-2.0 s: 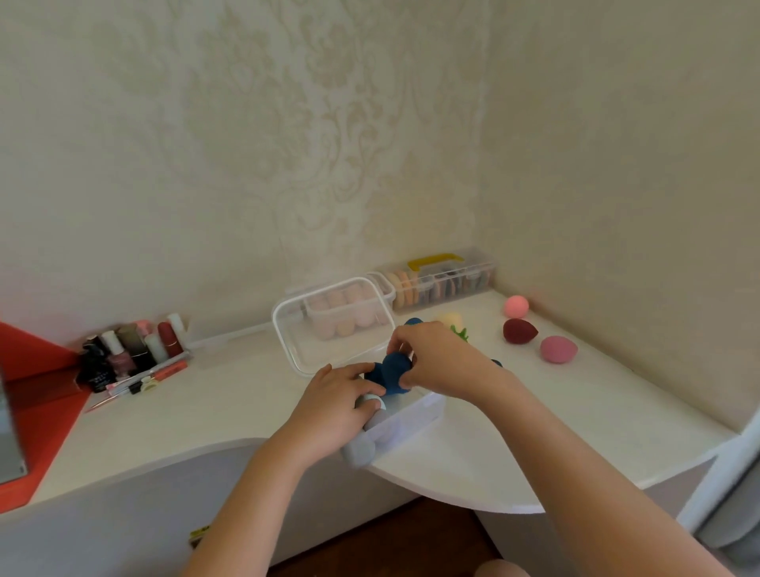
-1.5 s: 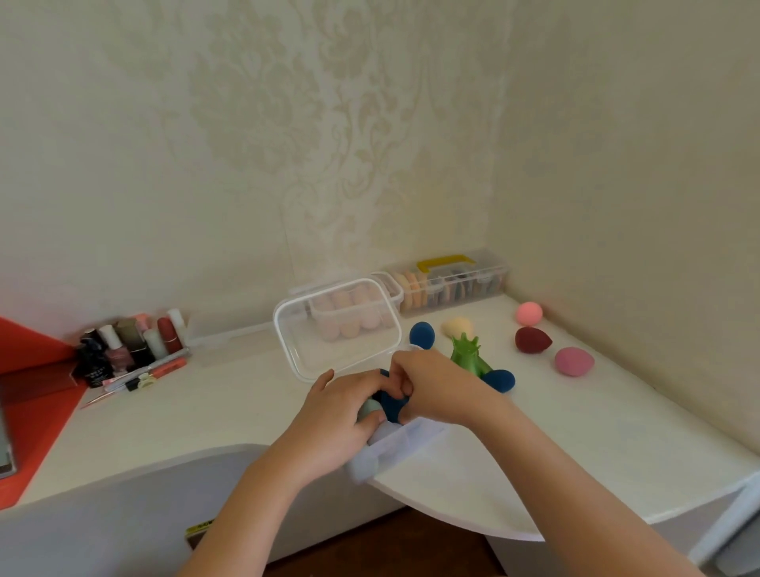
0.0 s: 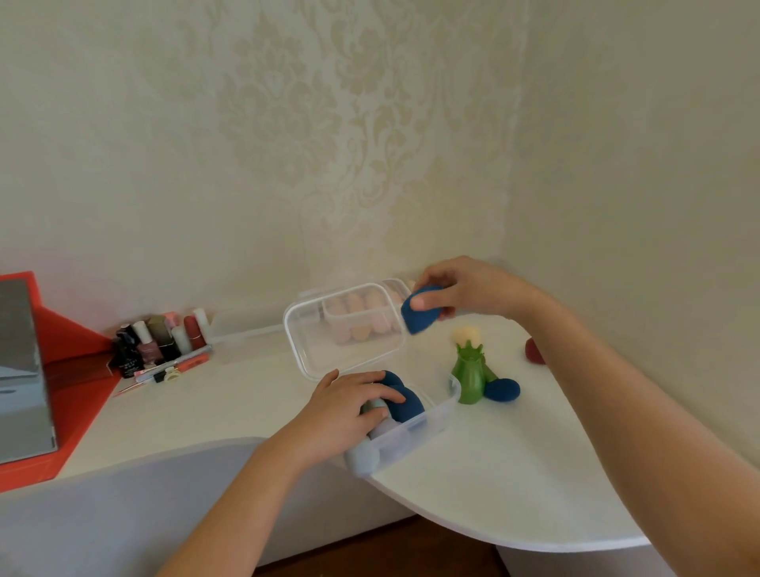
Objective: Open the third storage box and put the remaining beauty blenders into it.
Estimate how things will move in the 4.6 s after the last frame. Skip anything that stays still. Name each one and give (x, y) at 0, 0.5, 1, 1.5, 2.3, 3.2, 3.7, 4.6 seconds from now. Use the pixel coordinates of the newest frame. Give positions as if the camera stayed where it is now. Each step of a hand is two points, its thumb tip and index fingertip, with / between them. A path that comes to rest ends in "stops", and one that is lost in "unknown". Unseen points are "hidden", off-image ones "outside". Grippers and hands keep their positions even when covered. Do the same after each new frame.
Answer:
clear box with white-rimmed lid: (406, 422) (403, 426) (399, 429) (397, 429) (399, 411) (397, 399) (397, 398) (382, 418)
dark blue makeup sponge: (422, 309) (412, 396) (396, 400) (397, 406) hidden hidden hidden hidden
pale yellow makeup sponge: (467, 337) (467, 337) (467, 337) (467, 337) (467, 337) (467, 337) (477, 323) hidden
left hand: (385, 399)/(409, 391) (382, 399)/(407, 401) (384, 400)/(407, 401) (383, 402)/(405, 401) (411, 429)/(411, 395) stops
right hand: (409, 303)/(413, 301) (402, 416)/(398, 405) (406, 423)/(420, 401) (400, 413)/(413, 403) (435, 339)/(439, 333) (492, 343)/(486, 326) (469, 338)/(484, 333) (418, 369)/(415, 371)

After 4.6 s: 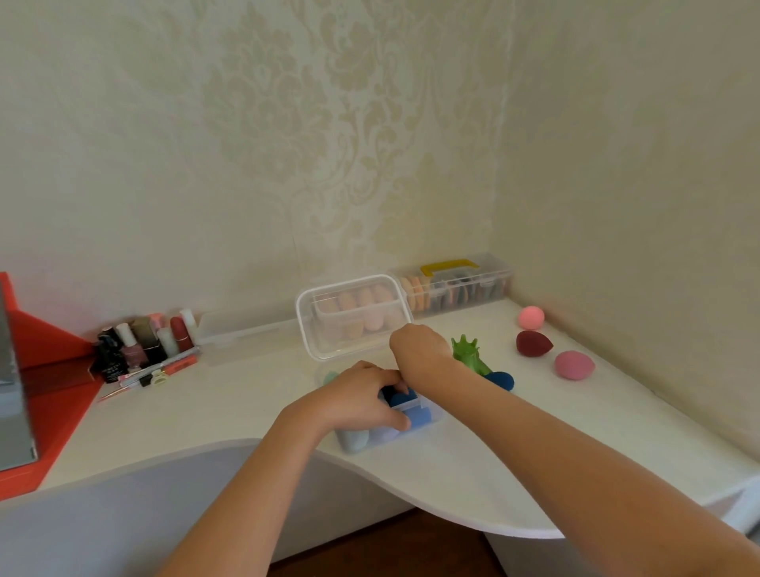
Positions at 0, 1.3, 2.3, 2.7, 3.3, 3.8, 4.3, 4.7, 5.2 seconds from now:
dusty pink makeup sponge: (574, 365) (562, 356) hidden hidden (420, 376) stops
dark red makeup sponge: (533, 343) (533, 343) (533, 343) (533, 343) (525, 337) (527, 317) (421, 380) (421, 385) (429, 405)
left hand: (408, 419)/(410, 395) (416, 384)/(419, 378) (406, 390)/(414, 401) (404, 389)/(414, 395) (408, 393)/(413, 386) (411, 392)/(426, 388) (426, 390)/(415, 399) (400, 397)/(408, 399) (398, 396)/(401, 410)
right hand: (414, 364)/(411, 366) (566, 345)/(572, 350) (422, 372)/(427, 378) (414, 374)/(420, 379) (529, 341)/(533, 334) (513, 321)/(529, 313) (409, 371)/(413, 381) (406, 382)/(414, 378) (420, 415)/(429, 393)

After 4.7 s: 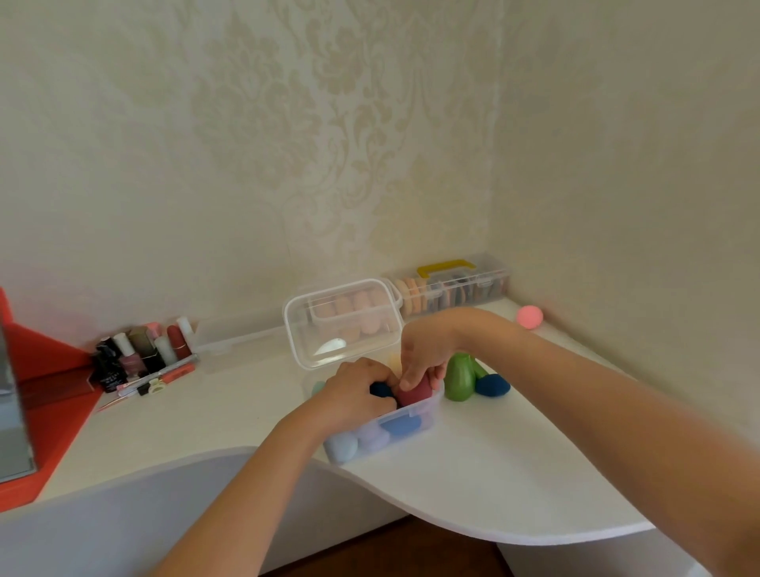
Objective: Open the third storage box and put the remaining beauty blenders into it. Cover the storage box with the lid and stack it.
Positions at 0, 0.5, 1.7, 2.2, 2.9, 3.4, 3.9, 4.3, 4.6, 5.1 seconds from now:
clear box with white-rimmed lid: (375, 416) (377, 419) (359, 406) (356, 410) (363, 402) (358, 391) (351, 383) (345, 384) (342, 382) (358, 272)
dark blue makeup sponge: (401, 422) (401, 422) (401, 422) (401, 422) (401, 422) (401, 422) (401, 422) (401, 422) (369, 397) (377, 279)
pale yellow makeup sponge: (394, 364) (394, 364) (394, 364) (394, 364) (394, 364) (394, 364) (394, 364) (394, 364) (363, 353) (371, 253)
dusty pink makeup sponge: (408, 382) (408, 382) (408, 382) (408, 382) (408, 382) (408, 382) (408, 382) (408, 382) (376, 367) (382, 262)
dark red makeup sponge: (413, 390) (421, 410) (406, 400) (406, 400) hidden hidden hidden hidden hidden (392, 278)
left hand: (393, 402)/(400, 404) (391, 401)/(394, 415) (285, 318)/(261, 322) (331, 344)/(342, 348) (359, 453)/(344, 346) (349, 428)/(338, 343) (350, 421)/(329, 336) (342, 412)/(318, 342) (338, 410)/(310, 342) (353, 286)/(323, 242)
right hand: (399, 386)/(407, 382) (413, 420)/(422, 398) (387, 428)/(415, 347) (390, 422)/(422, 342) (394, 428)/(384, 371) (389, 403)/(379, 364) (391, 390)/(377, 357) (387, 389)/(373, 356) (388, 381)/(379, 340) (402, 378)/(398, 376)

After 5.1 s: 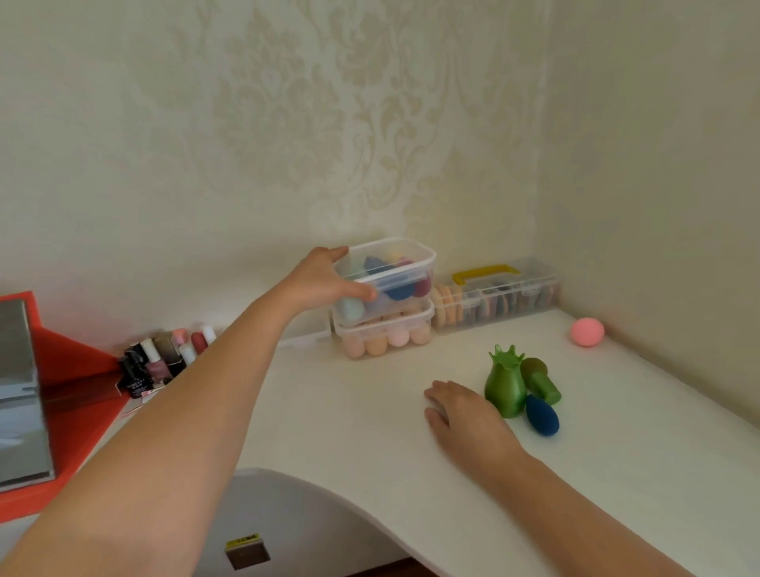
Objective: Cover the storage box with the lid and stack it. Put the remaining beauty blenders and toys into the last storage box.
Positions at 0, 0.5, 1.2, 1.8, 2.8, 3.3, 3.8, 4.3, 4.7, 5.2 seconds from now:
long clear hinged box: (303, 337) (303, 337) (282, 342) (311, 399) (366, 445) (366, 468) (354, 460) (409, 445) stops
left hand: (376, 293)/(347, 245) (371, 303)/(356, 265) (258, 355)/(277, 318) (265, 409)/(295, 355) (330, 438)/(332, 408) (342, 435)/(318, 422) (296, 339)/(287, 340) (310, 360)/(304, 355) (365, 417)/(366, 401) (365, 423)/(366, 399)
right hand: (431, 399)/(427, 396) (430, 395)/(425, 388) (431, 395)/(423, 385) (394, 417)/(403, 357) (428, 426)/(420, 428) (422, 462)/(420, 379) (437, 459)/(432, 437) (458, 433)/(441, 406) (592, 353)/(578, 328) (578, 343)/(596, 332)

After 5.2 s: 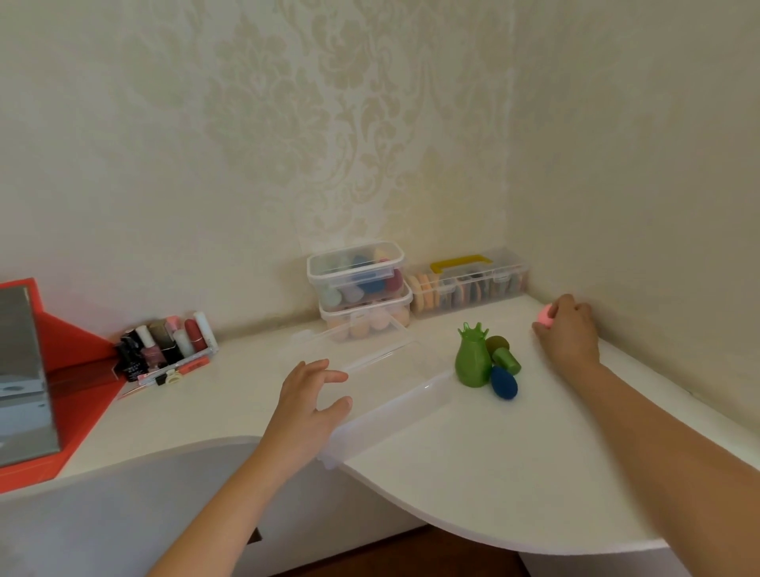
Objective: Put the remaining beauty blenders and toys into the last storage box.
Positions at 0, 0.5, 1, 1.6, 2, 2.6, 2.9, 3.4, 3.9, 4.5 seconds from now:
bright coral pink makeup sponge: (546, 316) (360, 384) (343, 407) stops
small dark blue makeup sponge: (503, 382) (503, 382) (503, 382) (505, 377) (426, 359) (375, 397) stops
green pineapple-shaped case top: (473, 353) (473, 353) (473, 353) (473, 353) (473, 353) (473, 353) (473, 353) (507, 326) (526, 334) (546, 333)
green rounded case base: (473, 377) (473, 377) (473, 377) (473, 377) (473, 377) (473, 377) (473, 377) (494, 346) (510, 360) (470, 394)
left hand: (346, 392)/(348, 372) (328, 376)/(339, 367) (331, 407)/(354, 410) (335, 410)/(355, 410) (334, 410)/(355, 408) (321, 393)/(345, 397) (321, 366)/(337, 367) (482, 346)/(457, 308) (543, 367)/(521, 383) (520, 402)/(496, 401)
right hand: (539, 323)/(555, 313) (353, 391)/(349, 364) (377, 371)/(375, 378) (505, 376)/(516, 377) (423, 362)/(440, 355) (388, 357)/(392, 357) (459, 342)/(470, 297) (503, 308)/(492, 312) (508, 301)/(507, 324) (511, 318)/(528, 328)

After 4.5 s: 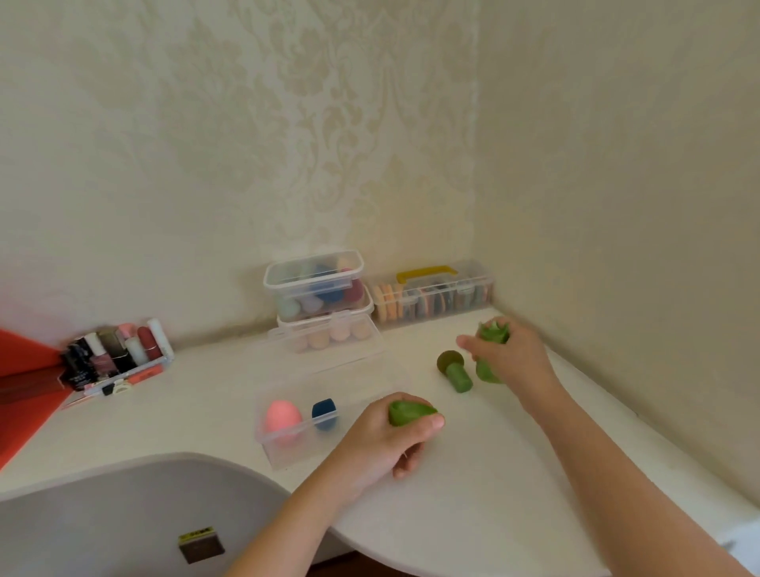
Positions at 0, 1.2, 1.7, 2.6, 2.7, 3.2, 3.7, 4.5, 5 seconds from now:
green pineapple-shaped case top: (492, 351) (453, 395) (460, 357) (412, 378) (411, 380) (402, 381) (398, 384) (386, 360) (362, 410)
green rounded case base: (411, 413) (389, 403) (384, 395) (377, 390) (376, 392) (364, 389) (368, 389) (353, 363) (337, 413)
green mushroom-shaped makeup puff: (455, 370) (414, 391) (410, 383) (362, 403) (361, 405) hidden hidden hidden hidden
left hand: (451, 425)/(435, 421) (421, 419)/(410, 381) (418, 401)/(397, 388) (415, 415)/(396, 367) (417, 419)/(401, 371) (398, 394)/(400, 377) (353, 350)/(390, 386) (338, 392)/(347, 399) (260, 364)/(255, 349)
right hand: (459, 334)/(477, 345) (419, 404)/(404, 382) (458, 307)/(439, 342) (412, 363)/(408, 365) (406, 366)/(410, 364) (388, 398)/(395, 369) (375, 407)/(397, 374) (383, 376)/(379, 350) (365, 390)/(368, 394)

